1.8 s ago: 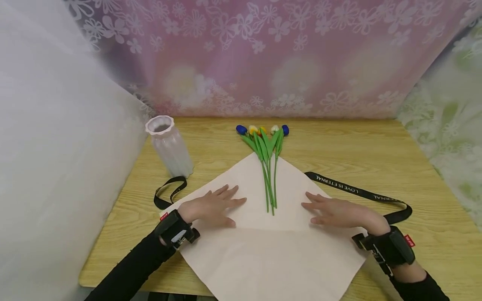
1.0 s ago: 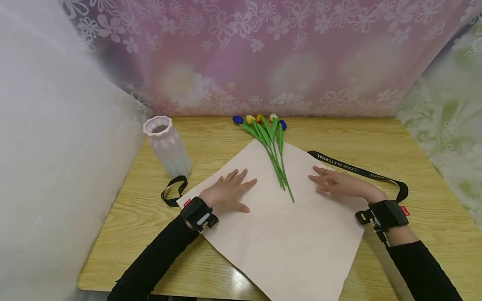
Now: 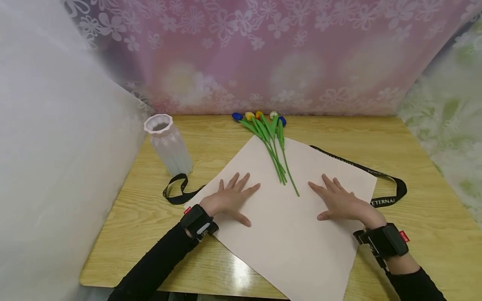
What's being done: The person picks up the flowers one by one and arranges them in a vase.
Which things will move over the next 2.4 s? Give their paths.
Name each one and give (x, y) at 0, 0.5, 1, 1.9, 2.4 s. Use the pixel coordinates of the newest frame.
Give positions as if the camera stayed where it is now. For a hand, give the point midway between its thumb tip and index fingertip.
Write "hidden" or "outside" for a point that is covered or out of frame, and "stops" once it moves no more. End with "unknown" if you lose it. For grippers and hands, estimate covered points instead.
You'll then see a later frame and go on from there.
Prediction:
right hand: (315, 200) (318, 198) (320, 198) (294, 159) unknown

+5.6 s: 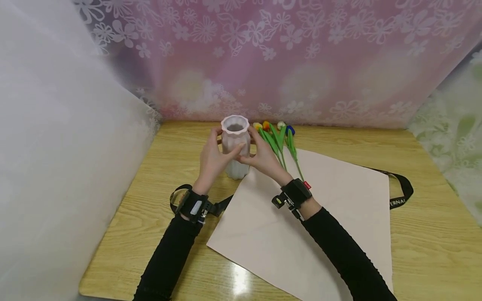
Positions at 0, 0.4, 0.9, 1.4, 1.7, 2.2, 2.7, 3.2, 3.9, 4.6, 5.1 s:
yellow tulip: (274, 150) (274, 150) (274, 150) (274, 150) (270, 152) (272, 156) (271, 153) (274, 120) (269, 50) (244, 81) hidden
left hand: (237, 136) (237, 139) (236, 145) stops
right hand: (243, 140) (260, 140) (287, 151) (275, 160) (275, 164) (277, 165) (278, 162) (280, 127) (272, 58) (247, 88) unknown

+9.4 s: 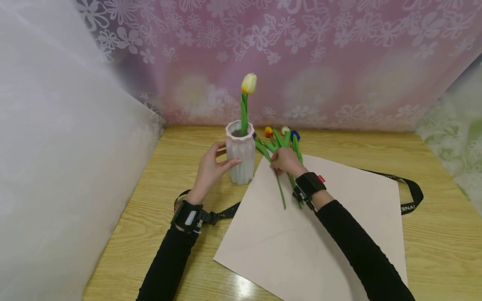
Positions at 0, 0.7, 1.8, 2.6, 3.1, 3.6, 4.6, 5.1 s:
blue tulip: (270, 161) (273, 155) (277, 114) (286, 67) (273, 74) (263, 98) (257, 118) (251, 119)
right hand: (274, 164) (274, 155) (280, 119) (284, 69) (270, 79) (261, 105) (256, 122) (256, 121)

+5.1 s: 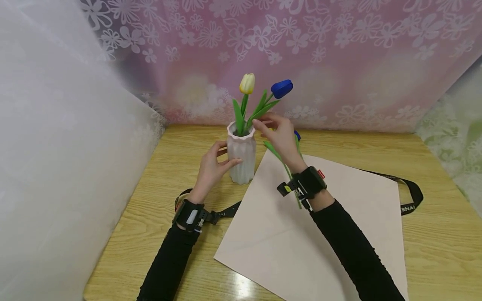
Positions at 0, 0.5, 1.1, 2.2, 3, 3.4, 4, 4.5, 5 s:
blue tulip: (300, 155) (300, 155) (300, 155) (303, 165) (308, 156) (311, 147) (310, 136) (309, 126) (311, 104)
right hand: (257, 120) (262, 121) (294, 117) (305, 170) (310, 159) (313, 150) (311, 139) (310, 130) (308, 106)

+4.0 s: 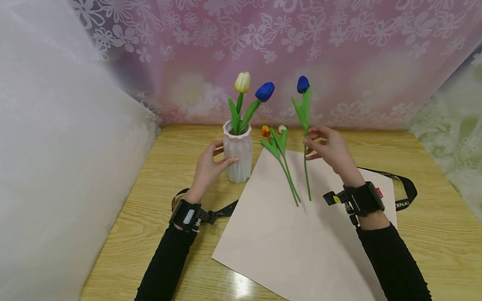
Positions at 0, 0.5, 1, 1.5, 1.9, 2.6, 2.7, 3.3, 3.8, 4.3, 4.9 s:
blue tulip: (306, 135) (304, 125) (306, 102) (301, 78) (293, 73) (263, 103) (259, 107) (255, 115) (257, 116) (249, 122) (248, 123)
right hand: (307, 137) (306, 128) (304, 105) (296, 85) (289, 79) (261, 108) (259, 111) (253, 123) (259, 120) (254, 126) (280, 115)

